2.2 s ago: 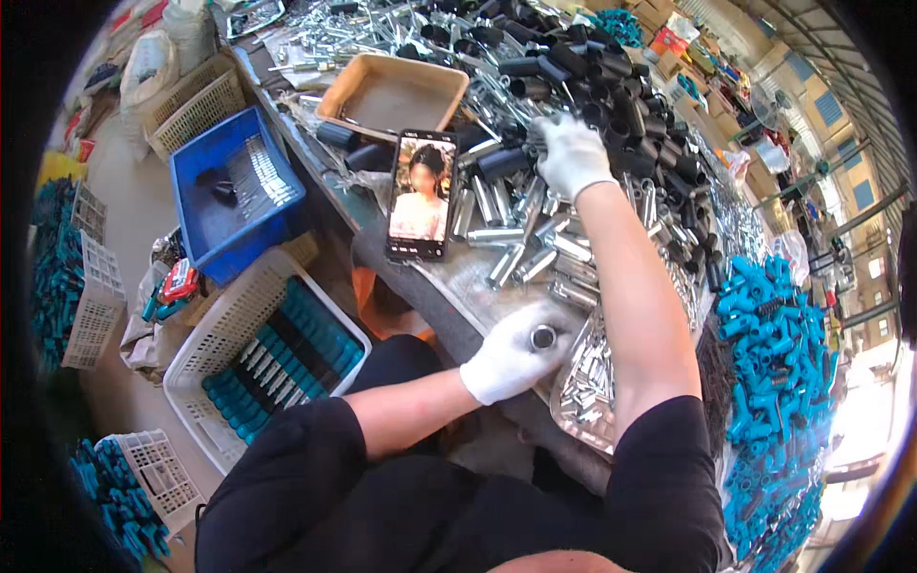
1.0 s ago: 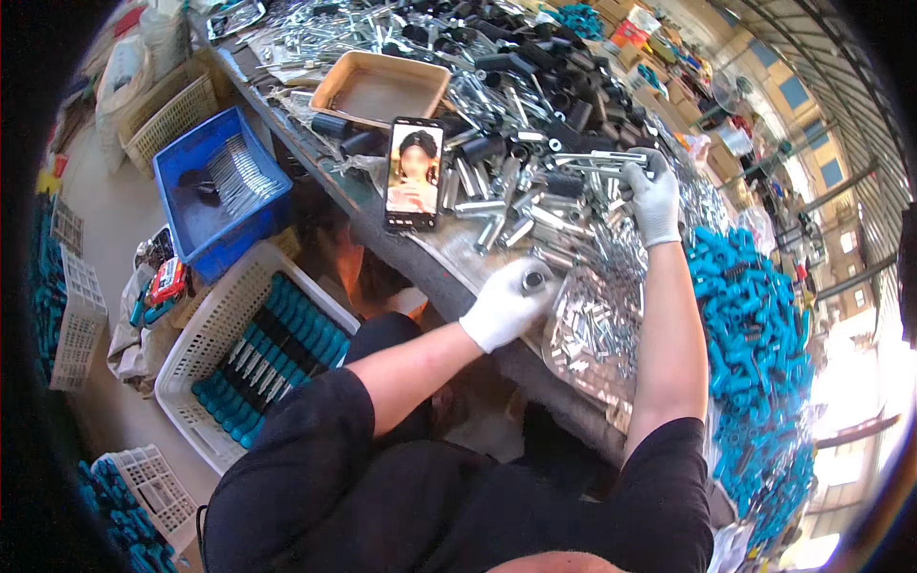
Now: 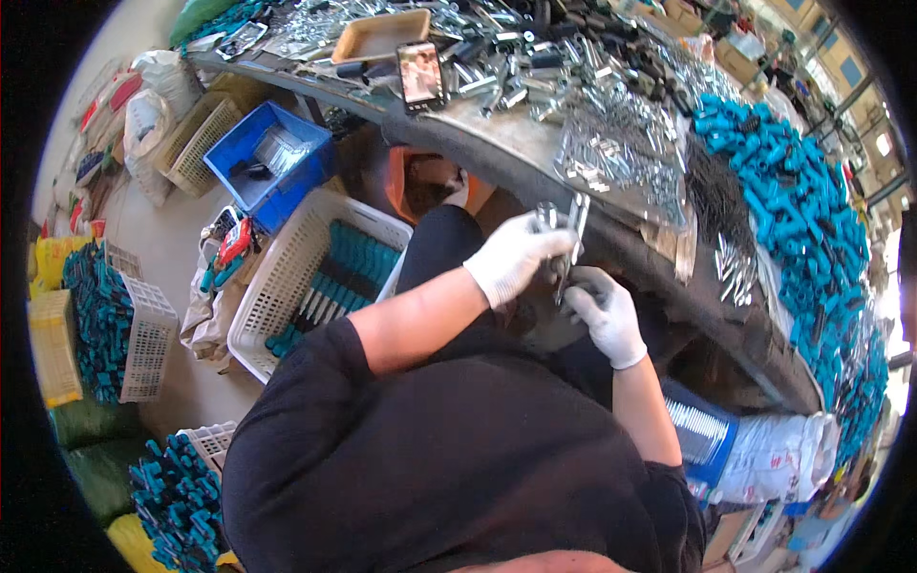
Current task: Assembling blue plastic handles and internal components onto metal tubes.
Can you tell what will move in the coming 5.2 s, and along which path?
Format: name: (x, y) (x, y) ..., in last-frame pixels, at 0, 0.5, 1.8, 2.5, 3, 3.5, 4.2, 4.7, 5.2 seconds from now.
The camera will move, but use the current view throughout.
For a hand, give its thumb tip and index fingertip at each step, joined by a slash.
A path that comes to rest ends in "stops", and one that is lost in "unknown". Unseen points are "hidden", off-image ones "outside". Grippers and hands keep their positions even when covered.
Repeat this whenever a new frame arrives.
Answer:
slotted metal tube: (546, 222) (552, 236) (590, 286) (595, 305) (583, 310) (585, 311) (594, 318) (604, 313) (618, 325)
metal plunger rod: (573, 241) (581, 273) (590, 336) hidden hidden hidden hidden hidden hidden
left hand: (574, 240)/(577, 240) (568, 229)/(575, 234) (602, 302)/(601, 275) (595, 303)/(602, 306) (586, 302)/(587, 316) (586, 308)/(587, 317) (598, 317)/(597, 326) (607, 322)/(604, 327) (622, 353)/(613, 362)
right hand: (570, 289)/(570, 273) (575, 331)/(572, 324) (580, 354)/(585, 347) (654, 394)/(656, 390) (644, 406)/(657, 400) (643, 404)/(646, 393) (648, 404)/(646, 392) (681, 420)/(680, 413) (655, 348)/(653, 329)

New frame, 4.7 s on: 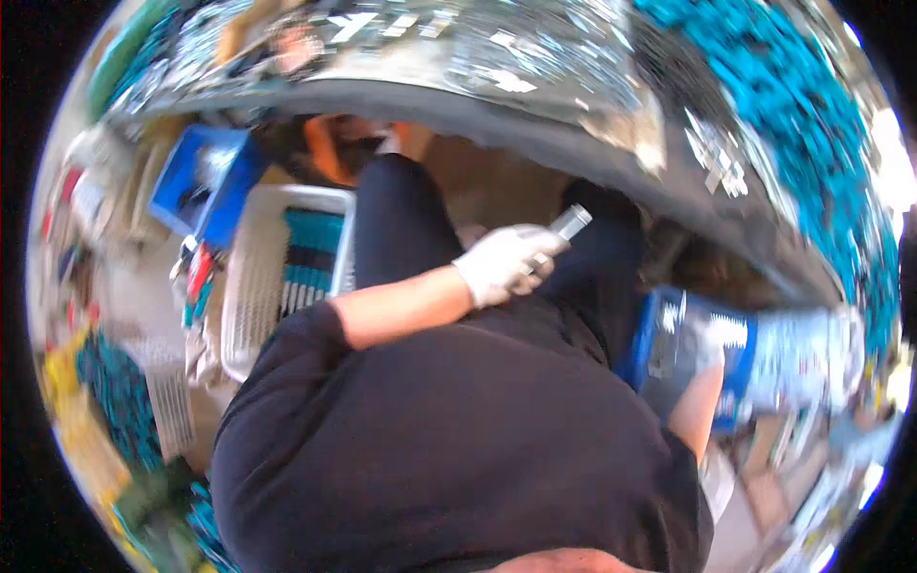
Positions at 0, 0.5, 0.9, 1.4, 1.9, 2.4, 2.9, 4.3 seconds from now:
slotted metal tube: (559, 233) (570, 248) (559, 252) (557, 255) (557, 266) (566, 290) (570, 294) (531, 242)
metal plunger rod: hidden (612, 267) (593, 259) (593, 265) (609, 272) (626, 280) (624, 288) (555, 231)
left hand: (563, 244)/(564, 249) (582, 281)/(577, 293) (573, 289)/(562, 283) (564, 294)/(555, 289) (562, 296)/(562, 286) (563, 300)/(572, 297) (557, 299)/(572, 296) (520, 243)/(537, 257)
right hand: (690, 327)/(688, 320) (625, 266)/(619, 242) (592, 271)/(593, 243) (586, 275)/(599, 244) (589, 310)/(580, 297) (646, 287)/(635, 276) (614, 292)/(621, 273) (569, 221)/(561, 214)

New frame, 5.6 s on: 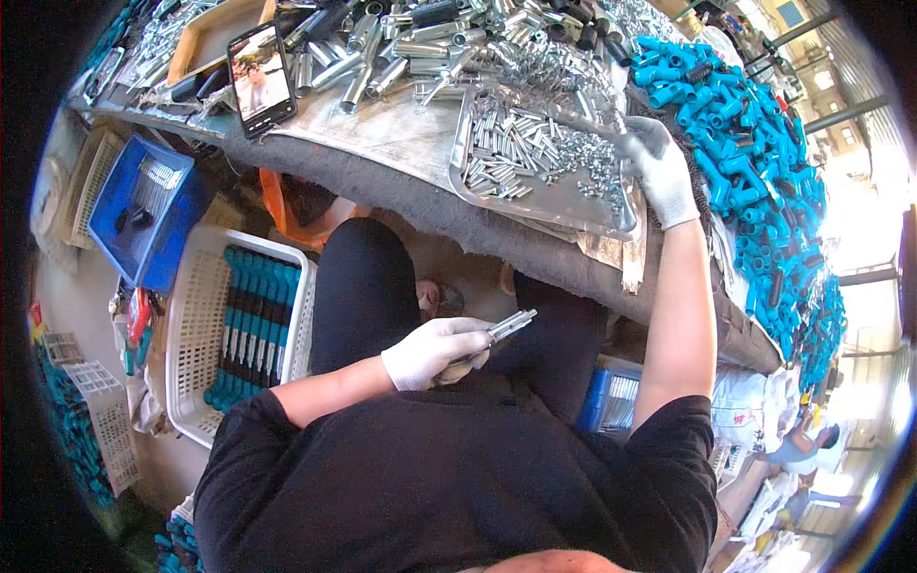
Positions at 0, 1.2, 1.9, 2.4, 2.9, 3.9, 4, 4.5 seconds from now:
slotted metal tube: (494, 334) (494, 331) (492, 330) (487, 339) (504, 359) (532, 352) (541, 351) (533, 354)
metal plunger rod: (527, 315) (525, 314) (522, 312) (519, 321) (536, 346) hidden hidden hidden
black coil spring: hidden hidden hidden hidden (555, 335) (568, 339) (580, 340) (570, 340)
left hand: (487, 338)/(499, 347) (485, 333)/(500, 340) (483, 334)/(500, 338) (475, 345)/(494, 345) (492, 364)/(503, 369) (527, 354)/(523, 363) (533, 349)/(532, 360) (523, 357)/(531, 361)
right hand: (625, 137)/(624, 130) (586, 124)/(599, 105) (610, 99)/(616, 91) (655, 126)/(644, 113) (583, 314)/(571, 321) (726, 271)/(729, 267) (730, 281)/(733, 280) (783, 304)/(791, 301)

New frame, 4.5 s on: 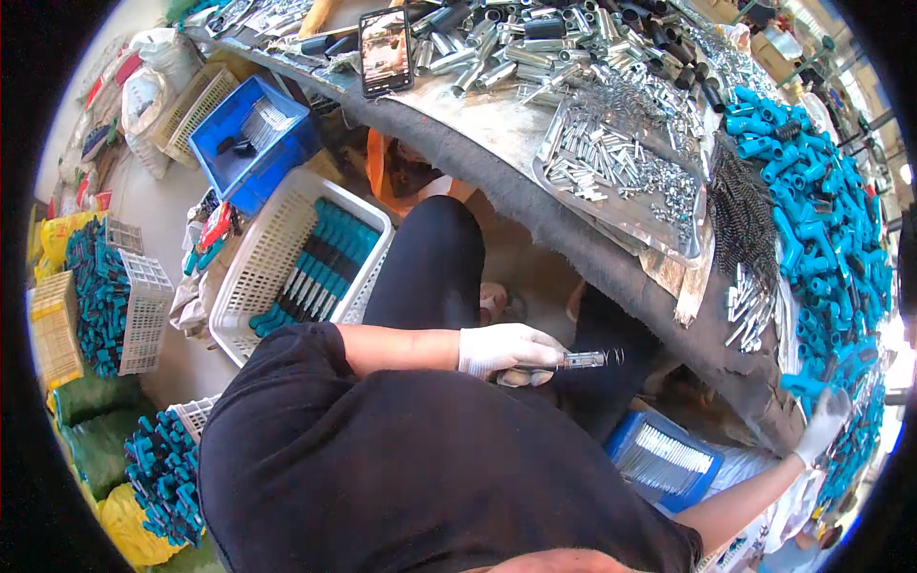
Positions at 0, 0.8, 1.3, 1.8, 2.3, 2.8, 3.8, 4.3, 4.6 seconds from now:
slotted metal tube: (570, 361) (554, 377) (551, 397) (515, 396) (498, 384) hidden hidden hidden hidden
blue plastic handle: (805, 387) (700, 390) (637, 393) (573, 392) (548, 380) (522, 354) (522, 316) (523, 340) (533, 339)
left hand: (560, 358)/(567, 369) (546, 376)/(552, 386) (534, 400)/(545, 402) (539, 387)/(525, 403) (538, 361)/(519, 395) (521, 349)/(529, 367) (514, 315)/(515, 337) (519, 341)/(514, 363) (525, 340)/(532, 356)
right hand: (829, 389)/(837, 388) (713, 404)/(723, 387) (650, 389)/(655, 380) (596, 367)/(599, 381) (575, 347)/(579, 362) (553, 311)/(558, 317) (578, 283)/(578, 276) (541, 348)/(542, 343) (538, 354)/(542, 342)

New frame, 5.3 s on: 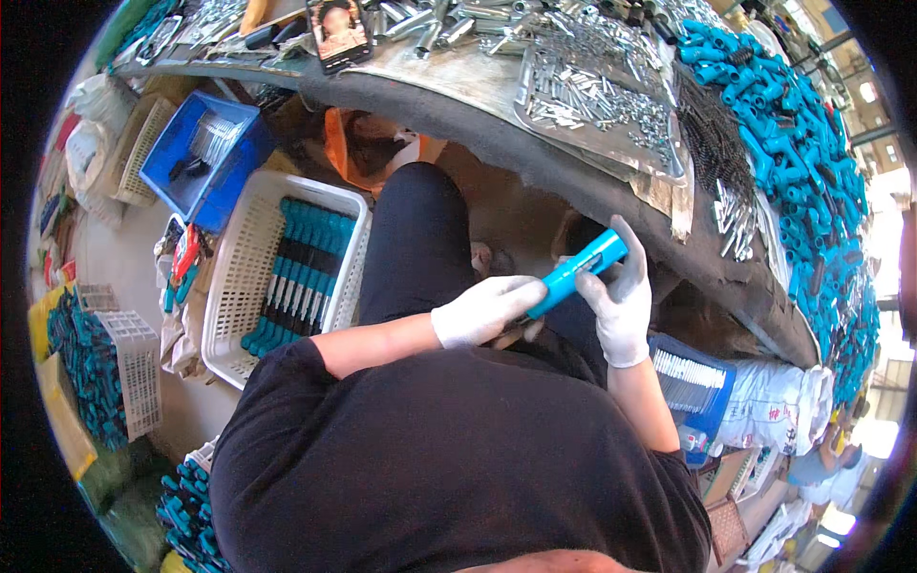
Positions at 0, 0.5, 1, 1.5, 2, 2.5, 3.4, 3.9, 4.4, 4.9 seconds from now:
blue plastic handle: (577, 272) (540, 227) (539, 222) (545, 233) (551, 221) (555, 238) (563, 250) (546, 242) (551, 228) (558, 245)
left hand: (545, 290)/(539, 319) (523, 249)/(536, 256) (521, 247)/(536, 252) (529, 254)/(540, 263) (540, 249)/(540, 248) (546, 278)/(532, 252) (547, 278)/(552, 227) (532, 261)/(536, 235) (544, 236)/(558, 230) (545, 259)/(560, 244)
right hand: (580, 274)/(614, 221) (664, 137)/(661, 129) (614, 139)/(614, 133) (618, 140)/(620, 136) (616, 205)/(615, 201) (556, 260)/(568, 252) (576, 237)/(586, 218) (645, 149)/(649, 145) (582, 243)/(589, 233) (552, 263)/(574, 248)

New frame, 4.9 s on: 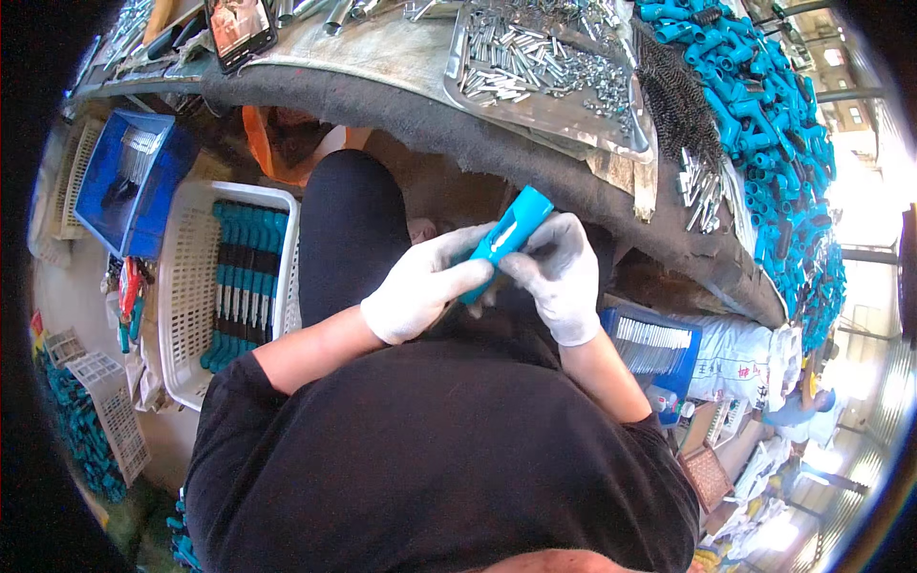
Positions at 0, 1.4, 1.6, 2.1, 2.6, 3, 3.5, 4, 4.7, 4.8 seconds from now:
blue plastic handle: (506, 241) (494, 226) (490, 225) (493, 228) (491, 226) stops
left hand: (491, 265)/(508, 235) (486, 251)/(495, 249) (483, 247)/(491, 249) (489, 249)/(490, 258) (488, 244)/(488, 259) (485, 239)/(489, 251) stops
right hand: (500, 261)/(524, 240) (637, 111)/(624, 109) (658, 92)/(634, 84) (640, 96)/(615, 85) (617, 100)/(605, 93) (650, 104)/(633, 99) (646, 106)/(629, 98) (619, 123)/(614, 115) (625, 104)/(621, 105) (631, 97)/(624, 100)

